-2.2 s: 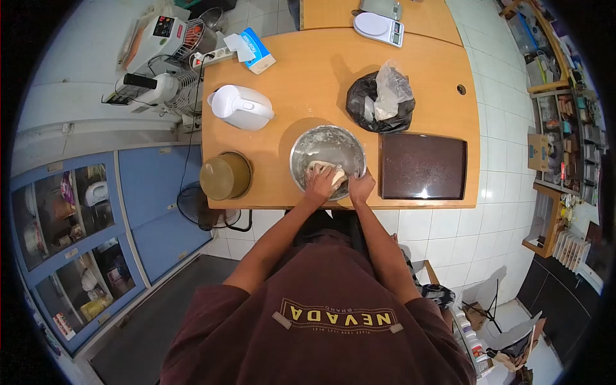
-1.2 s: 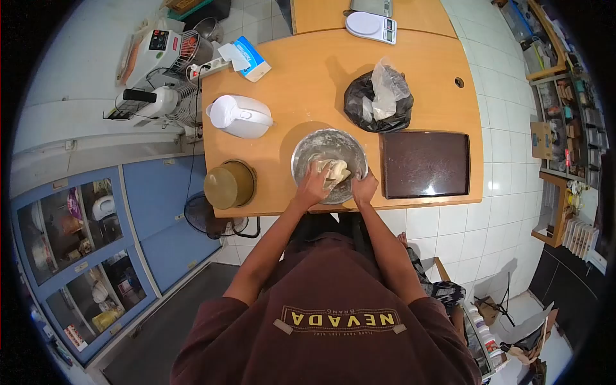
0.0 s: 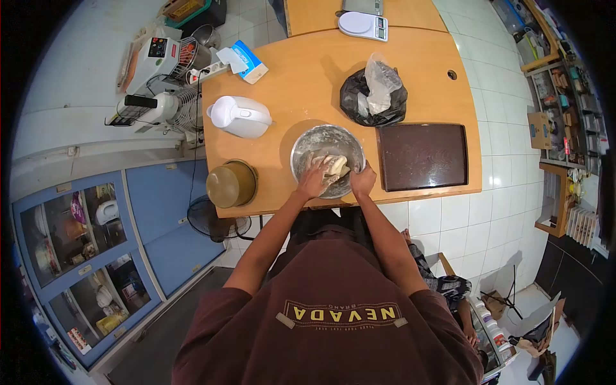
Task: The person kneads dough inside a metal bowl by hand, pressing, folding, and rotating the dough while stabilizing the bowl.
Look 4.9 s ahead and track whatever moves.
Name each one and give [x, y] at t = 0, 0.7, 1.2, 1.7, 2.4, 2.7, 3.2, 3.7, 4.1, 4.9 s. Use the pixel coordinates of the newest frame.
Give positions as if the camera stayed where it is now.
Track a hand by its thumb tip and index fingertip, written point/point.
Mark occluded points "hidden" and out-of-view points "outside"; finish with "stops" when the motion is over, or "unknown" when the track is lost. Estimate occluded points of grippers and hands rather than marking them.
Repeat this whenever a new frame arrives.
pale dough ball: [332, 168] [335, 166] [336, 167] [334, 167] [333, 166] [334, 166] [335, 164] [332, 162] [325, 151] [332, 169]
left hand: [333, 178]/[330, 160] [333, 171]/[330, 154] [331, 170]/[328, 155] [326, 171]/[325, 162] [328, 171]/[318, 155] [330, 184]/[337, 158] [330, 173]/[337, 159] [327, 171]/[329, 151] [332, 161]/[317, 143] [343, 178]/[347, 160]

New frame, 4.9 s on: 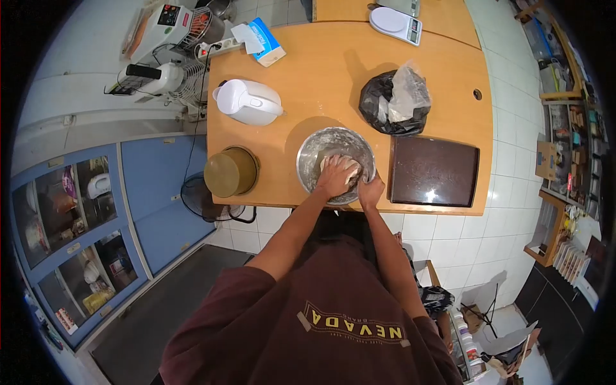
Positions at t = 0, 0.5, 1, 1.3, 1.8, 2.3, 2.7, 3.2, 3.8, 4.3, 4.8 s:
pale dough ball: [339, 170] [343, 164] [340, 164] [341, 166] [341, 166] [343, 165] [350, 161] [352, 159] [336, 160] [334, 167] [327, 171]
left hand: [350, 183]/[357, 165] [362, 166]/[357, 151] [357, 175]/[354, 152] [255, 143]/[295, 119] [253, 159]/[303, 133] [345, 179]/[341, 149] [341, 180]/[342, 148] [345, 172]/[345, 154] [336, 172]/[326, 142] [337, 179]/[335, 151] [326, 180]/[325, 152]
right hand: [363, 175]/[369, 167] [363, 177]/[371, 168] [364, 172]/[371, 168] [362, 173]/[368, 168] [366, 183]/[370, 174] [371, 171]/[377, 157] [366, 176]/[374, 158] [370, 178]/[378, 166] [363, 178]/[372, 167] stops

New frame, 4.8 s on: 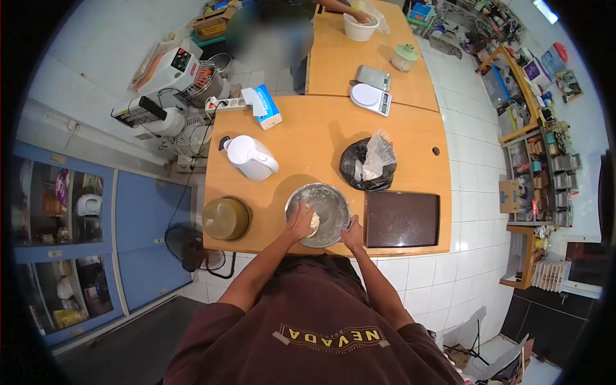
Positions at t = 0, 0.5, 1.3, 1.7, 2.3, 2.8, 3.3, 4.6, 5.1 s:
pale dough ball: [311, 223] [312, 220] [319, 219] [320, 222] [321, 221] [320, 211] [316, 209] [315, 225] [315, 230]
left hand: [313, 227]/[313, 204] [315, 214]/[318, 203] [323, 223]/[321, 205] [318, 228]/[317, 209] [320, 228]/[325, 211] [324, 208]/[316, 194] [319, 218]/[312, 190] [322, 225]/[325, 211] [317, 233]/[324, 217]

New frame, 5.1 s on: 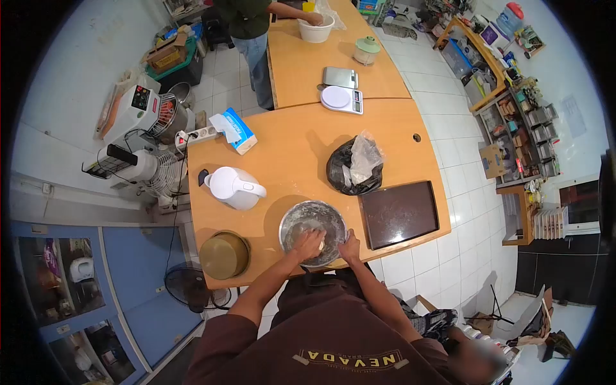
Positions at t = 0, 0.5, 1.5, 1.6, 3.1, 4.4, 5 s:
pale dough ball: [316, 244] [318, 233] [316, 221] [314, 222] [320, 238] [321, 229] [319, 228]
left hand: [320, 249]/[323, 231] [326, 239]/[318, 220] [312, 217]/[305, 211] [312, 224]/[307, 212] [328, 241]/[328, 228] [325, 233]/[326, 210] [338, 232]/[338, 216]

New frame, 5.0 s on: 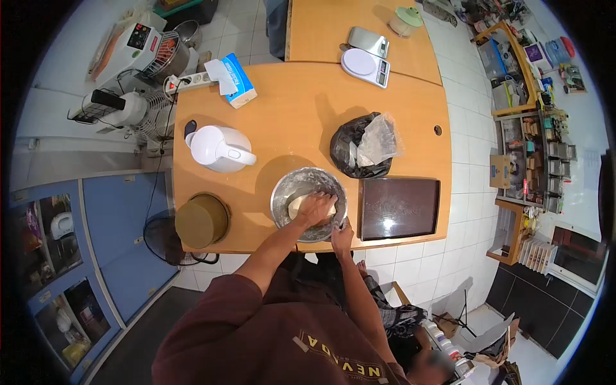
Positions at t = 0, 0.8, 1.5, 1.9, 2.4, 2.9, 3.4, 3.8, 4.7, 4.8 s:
pale dough ball: [310, 207] [314, 216] [313, 198] [314, 208] [309, 222] [311, 206] [315, 205] [311, 216] [311, 200] [310, 201]
left hand: [329, 215]/[333, 198] [319, 224]/[322, 205] [327, 203]/[324, 186] [325, 214]/[321, 193] [314, 233]/[322, 214] [330, 213]/[326, 195] [322, 210]/[314, 190] [318, 226]/[323, 203] [333, 197]/[326, 182] [332, 198]/[328, 185]

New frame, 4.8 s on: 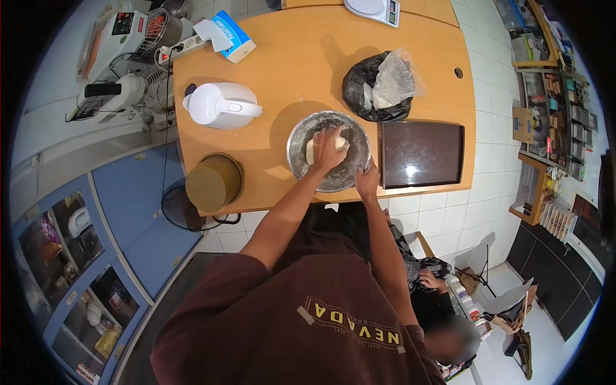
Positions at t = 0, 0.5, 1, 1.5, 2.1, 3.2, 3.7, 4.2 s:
pale dough ball: [325, 148] [323, 168] [324, 152] [334, 147] [320, 168] [312, 156] [310, 156] [316, 160]
metal mixing bowl: [328, 151] [327, 152] [329, 151] [332, 151] [315, 154] [312, 158] [316, 150] [314, 151]
left hand: [349, 144]/[344, 130] [330, 177]/[333, 158] [344, 162]/[343, 145] [345, 140]/[338, 135] [326, 179]/[318, 151] [321, 154]/[314, 137] [322, 165]/[310, 142] [327, 160]/[321, 147]
right hand: [358, 167]/[364, 155] [356, 168]/[363, 155] [359, 168]/[364, 155] [363, 165]/[366, 151] [344, 170]/[351, 154] [342, 172]/[348, 156] [345, 165]/[352, 152] [344, 166]/[351, 151]

